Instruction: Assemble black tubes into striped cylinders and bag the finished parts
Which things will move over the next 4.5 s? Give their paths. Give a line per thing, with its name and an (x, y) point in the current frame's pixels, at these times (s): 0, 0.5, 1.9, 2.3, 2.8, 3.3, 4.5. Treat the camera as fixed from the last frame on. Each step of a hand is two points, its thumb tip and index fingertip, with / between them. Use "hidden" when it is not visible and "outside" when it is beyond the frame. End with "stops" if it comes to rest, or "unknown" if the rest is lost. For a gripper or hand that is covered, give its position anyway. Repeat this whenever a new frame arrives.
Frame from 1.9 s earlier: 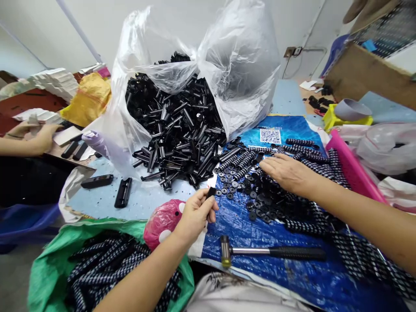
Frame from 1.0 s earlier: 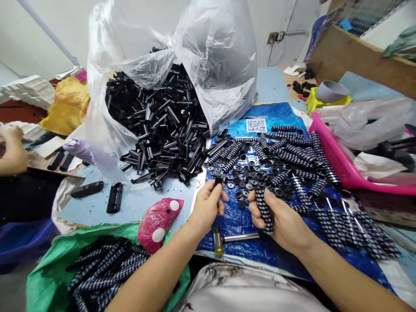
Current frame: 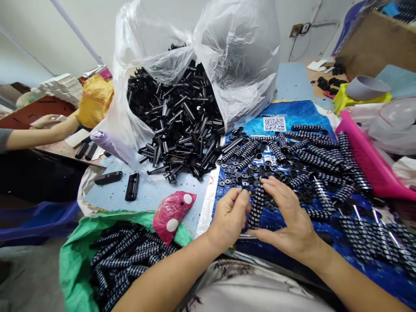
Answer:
small mallet with yellow tip: (251, 237) (251, 237) (251, 243) (261, 243) (264, 236) stops
black plastic tube: (246, 192) (253, 198) (212, 214) hidden hidden hidden hidden
striped cylinder: (257, 205) (253, 216) (205, 219) hidden hidden hidden hidden
black plastic tube: hidden hidden hidden hidden (180, 166) (182, 174) (242, 198)
striped cylinder: hidden hidden hidden hidden hidden (343, 170) (271, 208)
left hand: (252, 194)/(250, 206) (261, 202)/(259, 203) (209, 230)/(205, 222) (180, 174)/(178, 172) (187, 165)/(182, 167) (195, 171)/(190, 173) (263, 199)/(256, 201)
right hand: (252, 227)/(268, 190) (247, 229)/(262, 198) (255, 245)/(247, 238) (259, 245)/(255, 237) (320, 157)/(312, 159) (334, 170)/(338, 164) (278, 185)/(259, 190)

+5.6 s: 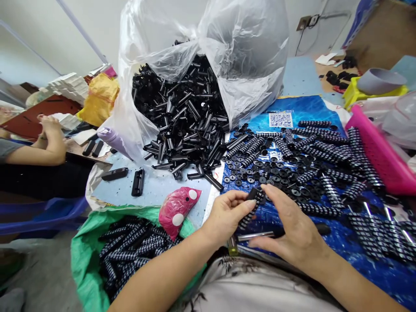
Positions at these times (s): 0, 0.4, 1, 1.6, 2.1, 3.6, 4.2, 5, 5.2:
small mallet with yellow tip: (270, 233) (268, 211) (244, 235) (273, 232) (273, 232) (273, 232) (273, 232) (253, 206) (241, 225)
black plastic tube: (250, 198) (226, 206) (226, 207) hidden hidden hidden hidden hidden hidden
striped cylinder: (252, 209) (220, 211) (220, 214) hidden hidden hidden hidden hidden hidden
black plastic tube: hidden hidden (213, 184) (216, 183) (220, 187) (251, 190) (251, 196) (222, 201) (228, 203)
striped cylinder: hidden hidden hidden hidden (316, 148) (260, 205) (253, 212) (226, 209) (222, 209)
left hand: (256, 202)/(252, 201) (229, 217)/(223, 211) (232, 220)/(222, 209) (210, 187)/(214, 183) (214, 186)/(219, 188) (257, 191)/(257, 203) (260, 200)/(258, 201) (233, 213)/(225, 206) (234, 214)/(224, 204)
right hand: (255, 233)/(267, 196) (271, 223)/(263, 216) (246, 238)/(242, 233) (284, 204)/(280, 196) (321, 151)/(313, 150) (259, 225)/(270, 188) (250, 230)/(261, 191) (258, 215)/(251, 207) (247, 230)/(241, 221)

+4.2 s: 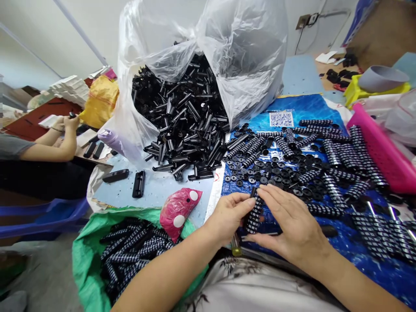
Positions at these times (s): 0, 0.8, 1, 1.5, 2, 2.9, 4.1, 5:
small mallet with yellow tip: (272, 235) (253, 207) (241, 226) (268, 236) (275, 230) (275, 230) (275, 230) (255, 211)
black plastic tube: (252, 197) (223, 202) (229, 204) hidden hidden hidden hidden hidden
striped cylinder: (254, 213) (227, 210) (223, 209) hidden hidden hidden hidden hidden
black plastic tube: hidden hidden hidden hidden hidden (237, 190) (256, 195) (221, 205)
striped cylinder: hidden hidden hidden hidden (330, 146) (287, 204) (257, 213) hidden
left hand: (261, 201)/(259, 201) (234, 214)/(226, 207) (235, 215)/(225, 205) (201, 205)/(199, 206) (205, 176)/(207, 181) (245, 184)/(246, 192) (266, 199)/(262, 197) (233, 213)/(224, 206)
right hand: (252, 231)/(262, 192) (260, 216)/(252, 208) (249, 231)/(242, 222) (268, 237)/(264, 233) (328, 150)/(334, 148) (291, 176)/(270, 184) (255, 222)/(266, 193) (259, 219)/(249, 208)

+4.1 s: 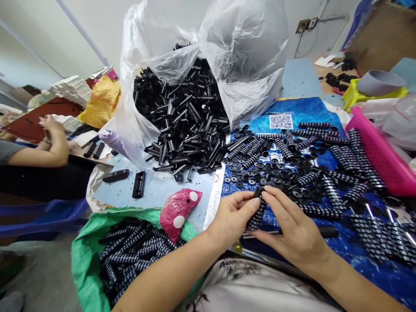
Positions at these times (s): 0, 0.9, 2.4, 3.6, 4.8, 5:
small mallet with yellow tip: (274, 232) (255, 212) (273, 218) (273, 218) (273, 218) (268, 224)
black plastic tube: (256, 196) (222, 205) hidden hidden hidden hidden
black plastic tube: hidden hidden (184, 167) (244, 187) (253, 193) (230, 191)
striped cylinder: hidden hidden (344, 150) (286, 208) (254, 212) (222, 197)
left hand: (266, 199)/(262, 198) (233, 214)/(224, 207) (183, 168)/(181, 171) (256, 189)/(252, 196) (262, 198)/(257, 198) (237, 197)/(235, 195)
right hand: (255, 223)/(266, 194) (259, 220)/(250, 208) (340, 155)/(342, 155) (289, 181)/(270, 186) (251, 225)/(264, 191) (264, 230)/(261, 211)

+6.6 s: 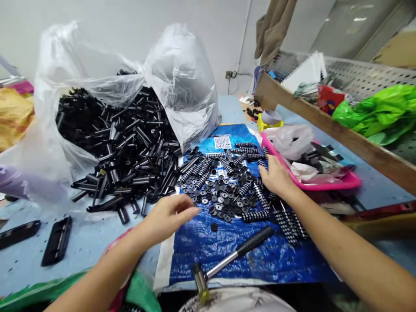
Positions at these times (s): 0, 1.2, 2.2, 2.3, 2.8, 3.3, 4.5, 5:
bunch of striped cylinders: (250, 153) (241, 163) (219, 172) (218, 172) (223, 174) stops
black plastic tube: hidden hidden hidden hidden (138, 206) (150, 219) (195, 225) (203, 227)
striped cylinder: hidden hidden hidden hidden (226, 179) (214, 234) (208, 249) (204, 249)
left hand: (200, 206)/(195, 213) (249, 155)/(249, 157) (186, 198)/(187, 203) (160, 201)/(163, 205) (137, 212)/(142, 213) (150, 221)/(151, 216) (194, 223)/(204, 231) (208, 233)/(207, 231)
right hand: (260, 166)/(264, 156) (244, 168)/(246, 159) (232, 175)/(226, 175) (232, 178)/(227, 179) (222, 187)/(220, 179) (210, 210)/(203, 223) (207, 270)/(210, 225) (205, 266)/(206, 225)

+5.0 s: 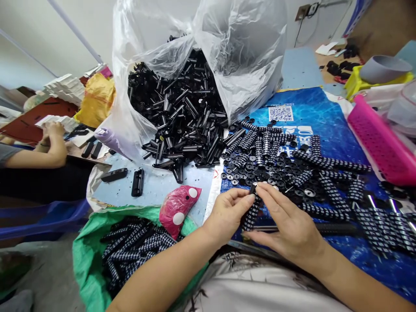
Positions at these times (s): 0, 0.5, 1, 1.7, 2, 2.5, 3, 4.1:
small mallet with yellow tip: (273, 229) (275, 213) (249, 227) (266, 231) (276, 226) stops
black plastic tube: (252, 192) (227, 201) (228, 201) hidden hidden hidden hidden hidden
striped cylinder: (252, 211) (220, 206) (221, 209) hidden hidden hidden hidden hidden
black plastic tube: hidden (178, 174) (178, 174) (179, 175) (177, 173) (182, 172) (235, 187) (248, 189)
striped cylinder: hidden hidden hidden hidden hidden (308, 149) (277, 202) (256, 207)
left hand: (259, 197)/(255, 197) (233, 210)/(227, 204) (236, 212)/(222, 203) (178, 173)/(174, 179) (179, 171)/(176, 170) (188, 160)/(185, 159) (244, 185)/(243, 191) (253, 189)/(259, 199)
right hand: (249, 226)/(259, 190) (278, 222)/(272, 214) (249, 229)/(241, 222) (260, 234)/(258, 228) (313, 172)/(312, 165) (302, 156)/(297, 145) (272, 180)/(256, 185) (254, 223)/(267, 190)

